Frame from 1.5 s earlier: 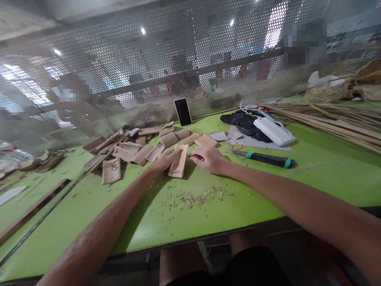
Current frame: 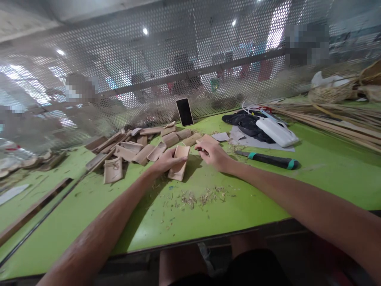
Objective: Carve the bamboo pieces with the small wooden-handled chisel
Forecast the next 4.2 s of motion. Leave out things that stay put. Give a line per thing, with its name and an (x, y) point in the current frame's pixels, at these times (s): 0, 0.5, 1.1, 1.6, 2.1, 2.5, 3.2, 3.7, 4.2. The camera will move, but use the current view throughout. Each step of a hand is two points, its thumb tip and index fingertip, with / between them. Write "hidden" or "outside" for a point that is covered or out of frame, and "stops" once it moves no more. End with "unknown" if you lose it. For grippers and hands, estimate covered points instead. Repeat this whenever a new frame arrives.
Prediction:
small wooden-handled chisel: (199, 149) (200, 150) (200, 152) (200, 152) (201, 151) (204, 150) (203, 142) (201, 150) (207, 147)
right hand: (201, 152)/(195, 151) (200, 153)/(195, 152) (201, 153)/(195, 152) (200, 154)/(194, 153) (202, 152)/(196, 152) (207, 151)/(199, 151) (205, 142)/(196, 144) (206, 140)/(199, 137) (200, 153)/(199, 155)

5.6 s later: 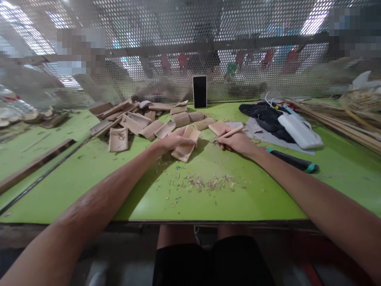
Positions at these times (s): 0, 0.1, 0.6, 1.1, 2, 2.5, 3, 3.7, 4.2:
small wooden-handled chisel: (229, 133) (229, 134) (228, 136) (229, 136) (224, 130) (220, 128) (225, 129) (223, 130) (231, 133)

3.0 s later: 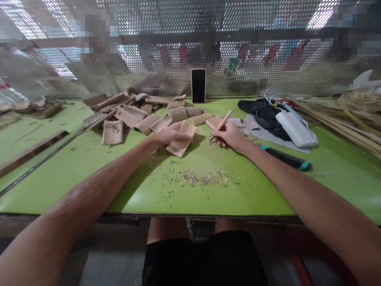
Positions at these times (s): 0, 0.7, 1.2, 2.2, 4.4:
right hand: (210, 134)/(217, 135) (206, 136)/(216, 136) (212, 135)/(221, 137) (212, 135)/(213, 135) (207, 135)/(210, 140)

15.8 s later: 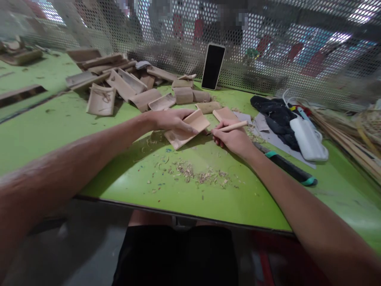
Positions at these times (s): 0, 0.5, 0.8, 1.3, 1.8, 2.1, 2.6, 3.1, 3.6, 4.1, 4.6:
curved bamboo piece: (184, 131) (181, 131) (181, 134) (182, 135) (188, 136) stops
small wooden-handled chisel: (230, 128) (233, 129) (232, 129) (233, 128) (240, 126) (238, 130) (234, 137) stops
right hand: (211, 132)/(216, 135) (212, 130)/(218, 133) (213, 131)/(218, 133) (212, 129)/(217, 132) (214, 131)/(220, 134) (213, 134)/(218, 138) (210, 139)/(215, 142) (209, 140)/(215, 143) (210, 142)/(214, 143) (210, 137)/(215, 142) (209, 136)/(215, 144)

